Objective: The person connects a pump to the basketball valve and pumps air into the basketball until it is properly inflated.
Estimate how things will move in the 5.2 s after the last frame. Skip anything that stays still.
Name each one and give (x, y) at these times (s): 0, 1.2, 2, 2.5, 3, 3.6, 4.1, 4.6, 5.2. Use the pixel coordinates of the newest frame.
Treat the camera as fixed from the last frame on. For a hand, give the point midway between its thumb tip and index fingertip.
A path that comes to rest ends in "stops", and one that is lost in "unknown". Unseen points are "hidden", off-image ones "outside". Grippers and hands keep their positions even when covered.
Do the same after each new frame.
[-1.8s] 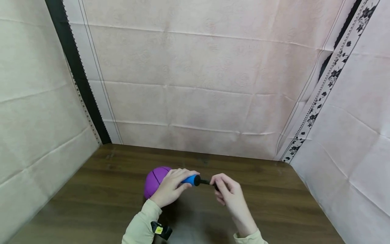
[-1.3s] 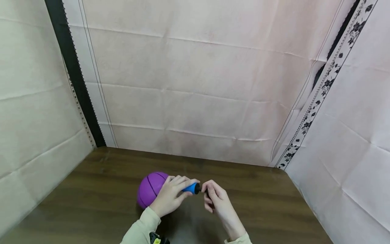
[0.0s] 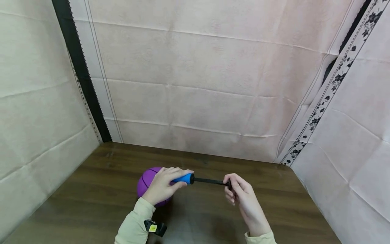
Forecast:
blue hand pump with black handle: (185, 178) (195, 184) (194, 182) (191, 181) (198, 186) (190, 182) (191, 184) (193, 185) (187, 180)
left hand: (190, 178) (199, 183) (198, 182) (195, 181) (201, 185) (194, 181) (194, 183) (197, 185) (190, 179)
right hand: (225, 180) (213, 182) (217, 182) (223, 182) (209, 186) (220, 184) (213, 187) (212, 187) (226, 183)

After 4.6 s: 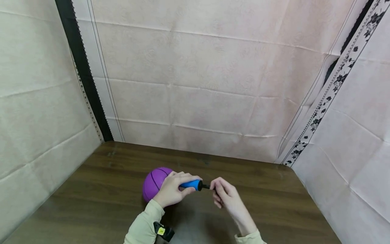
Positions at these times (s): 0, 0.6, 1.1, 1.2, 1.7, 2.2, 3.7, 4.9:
blue hand pump with black handle: (194, 184) (187, 179) (198, 186) (197, 186) (195, 183) (193, 181) (194, 185) (190, 180)
left hand: (198, 184) (191, 179) (200, 186) (199, 184) (199, 182) (196, 181) (197, 185) (193, 179)
right hand: (212, 186) (227, 183) (208, 187) (211, 186) (215, 184) (215, 183) (204, 186) (221, 181)

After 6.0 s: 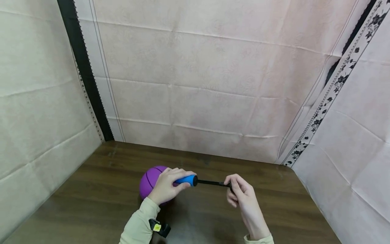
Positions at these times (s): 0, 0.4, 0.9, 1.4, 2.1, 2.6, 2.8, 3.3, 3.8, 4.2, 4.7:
small purple basketball: (155, 184) (158, 185) (157, 184) (160, 185) (159, 185) (157, 184) (164, 186) (156, 183) stops
blue hand pump with black handle: (189, 180) (196, 184) (191, 180) (195, 185) (194, 185) (191, 181) (201, 186) (186, 178) (195, 184) (187, 178) (192, 183)
left hand: (192, 179) (199, 184) (195, 181) (197, 183) (196, 184) (195, 181) (203, 186) (189, 178) (198, 184) (190, 178) (195, 182)
right hand: (225, 181) (207, 184) (227, 182) (212, 185) (208, 187) (221, 186) (215, 186) (223, 186) (208, 186) (222, 184) (205, 186)

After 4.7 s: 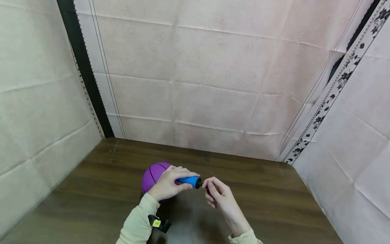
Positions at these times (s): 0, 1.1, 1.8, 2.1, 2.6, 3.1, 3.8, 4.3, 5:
blue hand pump with black handle: (193, 181) (186, 175) (195, 179) (188, 174) (197, 180) (194, 178) (188, 174) (200, 181) (200, 181)
left hand: (195, 181) (190, 175) (198, 178) (192, 175) (199, 179) (198, 178) (193, 175) (203, 180) (204, 181)
right hand: (205, 184) (219, 181) (214, 180) (225, 180) (211, 180) (213, 181) (224, 180) (215, 180) (212, 180)

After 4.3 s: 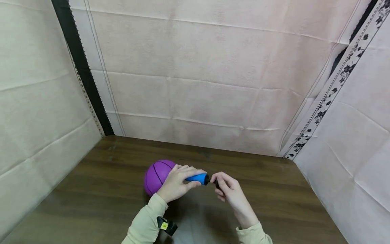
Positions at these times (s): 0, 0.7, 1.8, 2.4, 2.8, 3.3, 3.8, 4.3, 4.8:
blue hand pump with black handle: (199, 178) (199, 179) (192, 174) (197, 178) (187, 171) (199, 179) (187, 171) (199, 180) (187, 172)
left hand: (202, 178) (203, 179) (196, 174) (201, 178) (193, 172) (203, 179) (192, 172) (203, 180) (192, 173)
right hand: (214, 178) (211, 178) (218, 176) (210, 178) (225, 175) (210, 178) (227, 176) (210, 180) (224, 177)

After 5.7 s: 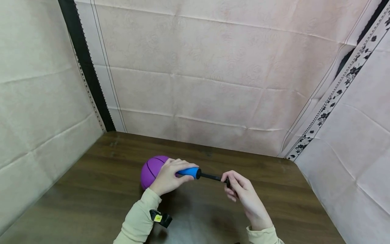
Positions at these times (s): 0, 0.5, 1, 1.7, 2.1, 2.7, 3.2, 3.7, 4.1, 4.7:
small purple basketball: (157, 174) (159, 175) (161, 175) stops
blue hand pump with black handle: (191, 172) (195, 175) (199, 177) (202, 179) (199, 179) (197, 181) (197, 183) (198, 183) (199, 183) (227, 174)
left hand: (195, 173) (198, 176) (203, 178) (194, 176) (184, 174) (184, 174) (183, 174) (183, 174) (183, 174) (176, 167)
right hand: (223, 179) (217, 180) (210, 175) (204, 181) (201, 181) (198, 183) (197, 185) (199, 184) (199, 185) (229, 175)

